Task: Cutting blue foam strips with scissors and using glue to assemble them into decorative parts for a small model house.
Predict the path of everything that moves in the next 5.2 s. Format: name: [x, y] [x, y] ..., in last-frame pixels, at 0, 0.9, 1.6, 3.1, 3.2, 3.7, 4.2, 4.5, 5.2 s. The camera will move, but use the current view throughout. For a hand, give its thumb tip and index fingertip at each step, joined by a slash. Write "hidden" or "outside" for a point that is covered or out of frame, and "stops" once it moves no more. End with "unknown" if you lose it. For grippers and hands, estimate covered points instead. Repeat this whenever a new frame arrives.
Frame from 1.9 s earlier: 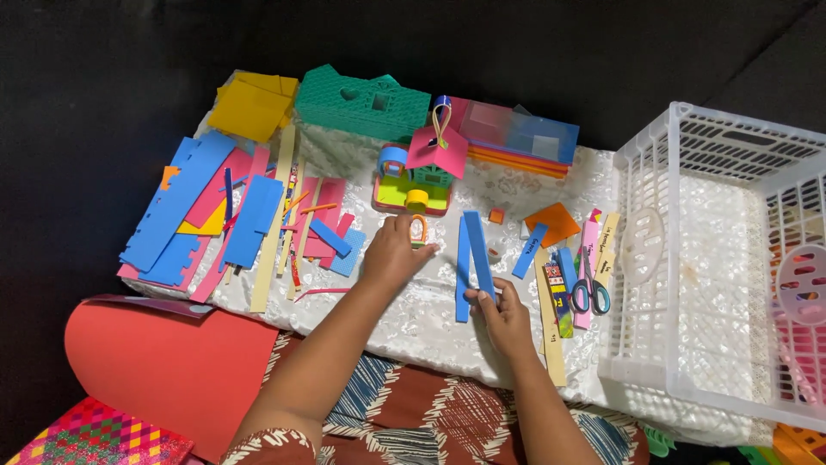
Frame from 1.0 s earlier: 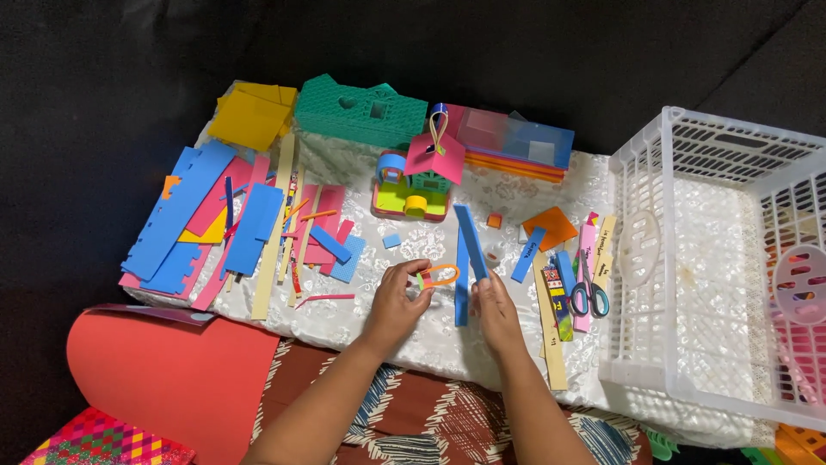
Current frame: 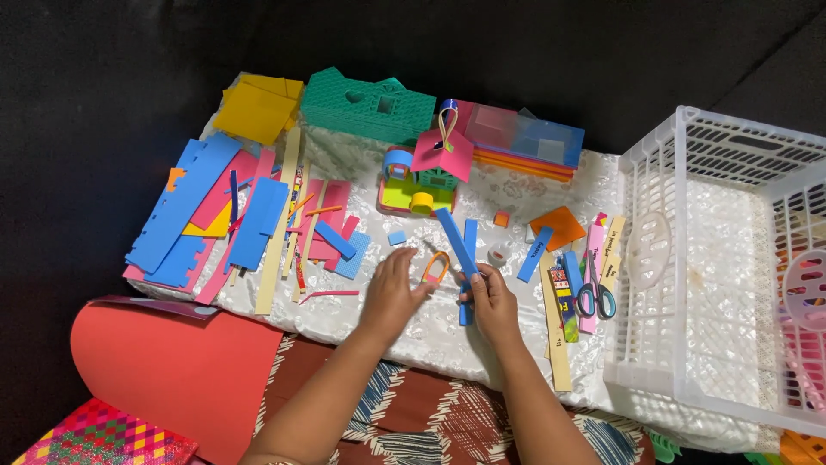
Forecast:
long blue foam strip: [460, 248] [457, 251] [460, 251] [427, 268] [425, 267] [439, 288] stops
short blue foam piece: [336, 240] [256, 208] [273, 209] stops
thin orange foam strip: [324, 209] [324, 209] [371, 236] hidden hidden [445, 301] [464, 294] [450, 289] [445, 287]
left hand: [432, 284]/[413, 249] [255, 215]/[254, 205] [369, 235]/[369, 230] [443, 294]/[443, 285] [442, 292]/[439, 285] [434, 291]/[431, 285] stops
right hand: [476, 274]/[471, 265] [480, 278]/[474, 277] [483, 278]/[479, 274] [455, 288]/[451, 276] [453, 284]/[449, 277] [455, 294]/[452, 284] [467, 288]/[462, 281] [450, 290]/[447, 283] [442, 289]/[443, 285]

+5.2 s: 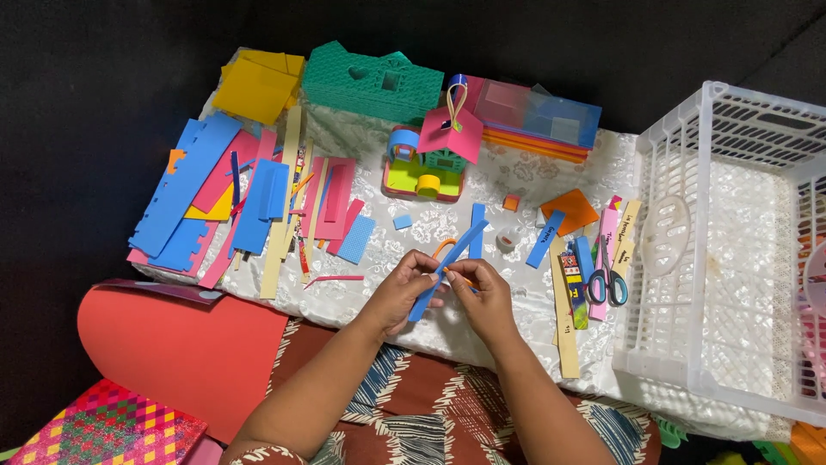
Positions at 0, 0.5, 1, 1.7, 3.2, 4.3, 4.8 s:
thin orange foam strip: [453, 274] [461, 281] [544, 265] [538, 282] [502, 326] stops
small white glue bottle: [506, 242] [506, 242] [506, 242] [518, 266] [482, 303] stops
left hand: [437, 275]/[436, 267] [438, 271]/[434, 269] [424, 264]/[418, 265] [422, 265]/[417, 263] [420, 272]/[418, 269] stops
right hand: [449, 275]/[451, 270] [446, 275]/[448, 271] [526, 260]/[537, 239] [507, 279]/[509, 256] [497, 313]/[482, 289] stops

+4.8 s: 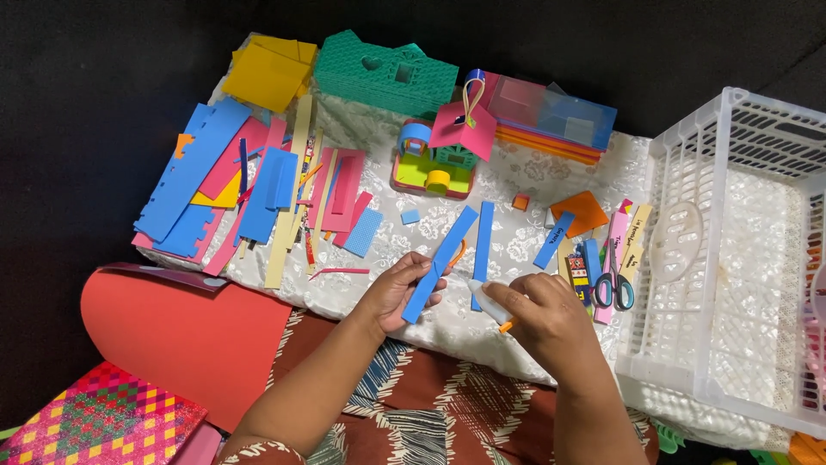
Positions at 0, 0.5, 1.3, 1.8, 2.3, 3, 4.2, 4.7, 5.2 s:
thin orange foam strip: [507, 325] [506, 327] [549, 311] [529, 312] [527, 284] [526, 258] [462, 271] stops
small white glue bottle: [492, 304] [491, 304] [524, 290] [507, 293] [569, 243] [518, 241] [511, 242] stops
right hand: [504, 312]/[487, 290] [502, 312]/[487, 289] [509, 297]/[510, 275] [502, 297]/[502, 278] [570, 253]/[570, 239] [511, 247]/[529, 237] [452, 274]/[454, 261] [449, 270]/[450, 259] [451, 267]/[451, 259]

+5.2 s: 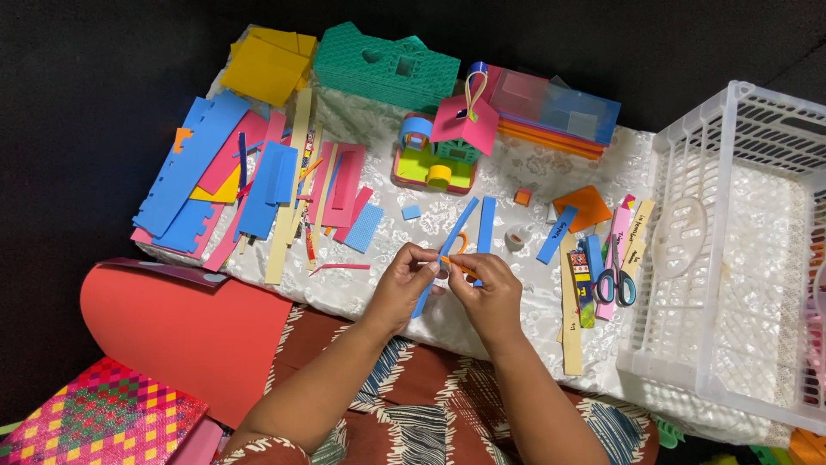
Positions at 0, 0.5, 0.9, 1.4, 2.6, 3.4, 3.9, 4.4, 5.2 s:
right hand: [452, 264]/[453, 256] [456, 265]/[456, 260] [454, 265]/[454, 260] [453, 263]/[454, 259] [449, 265]/[451, 261] [447, 267]/[448, 264] [453, 268]/[453, 267] [462, 281]/[457, 273] [462, 274]/[462, 269]

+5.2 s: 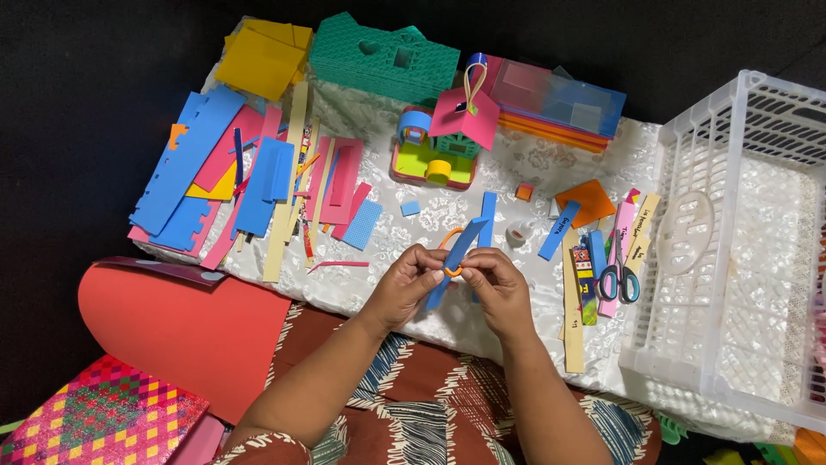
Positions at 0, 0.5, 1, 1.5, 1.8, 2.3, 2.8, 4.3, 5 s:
long blue foam strip: [456, 257] [435, 254] [418, 243] [428, 244] [433, 246] [443, 249] [443, 250] [443, 246] [452, 241]
thin orange foam strip: [453, 273] [456, 263] [436, 243] [450, 246] [456, 247] [465, 251] [466, 250] [465, 252] [475, 251]
black and teal scissors: [618, 274] [618, 274] [616, 265] [614, 280] [600, 290] [470, 290] [471, 289] [468, 290] [476, 286]
left hand: [444, 273]/[438, 268] [432, 260]/[423, 253] [414, 244]/[419, 226] [426, 253]/[428, 226] [433, 257]/[438, 228] [446, 258]/[448, 228] [446, 258]/[449, 229] [462, 257]/[455, 227] [469, 255]/[466, 222]
right hand: [464, 270]/[463, 265] [480, 268]/[483, 257] [603, 283]/[612, 262] [604, 287]/[627, 276] [591, 303]/[606, 276] [463, 303]/[465, 274] [463, 302]/[465, 272] [457, 300]/[468, 280] [464, 294]/[471, 273]

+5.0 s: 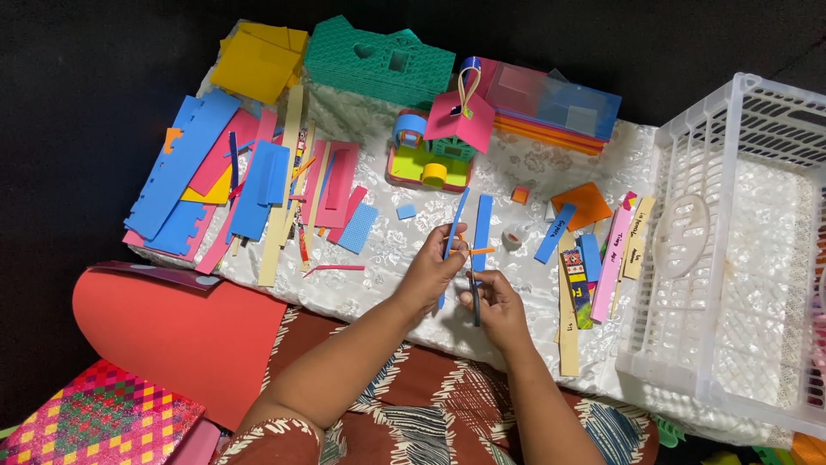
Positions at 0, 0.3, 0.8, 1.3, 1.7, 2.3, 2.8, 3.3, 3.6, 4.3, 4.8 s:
long blue foam strip: [449, 243] [449, 244] [452, 245] [452, 236] [443, 244] [445, 244] [450, 244] [458, 250] [461, 252] [457, 250] [463, 262]
thin orange foam strip: [472, 252] [472, 250] [477, 251] [459, 247] [446, 243] [449, 250] [450, 254] [458, 263] [459, 265] [457, 259] hidden
black and teal scissors: [474, 287] [475, 286] [477, 285] [487, 280] [494, 271] [489, 274] [483, 244] stops
left hand: [466, 257]/[463, 223] [466, 254]/[463, 223] [467, 258]/[466, 226] [468, 249]/[465, 221] [441, 237]/[451, 221] [442, 251]/[444, 226] [450, 258]/[438, 253] [456, 268]/[443, 264] [459, 269]/[446, 266] [450, 268]/[438, 264] [450, 269]/[440, 267]
right hand: [461, 295]/[468, 275] [463, 294]/[470, 274] [464, 291]/[470, 274] [472, 287]/[486, 271] [489, 290]/[507, 265] [486, 268]/[484, 256] [465, 254]/[457, 248] [460, 270]/[465, 254] [458, 273]/[463, 261] stops

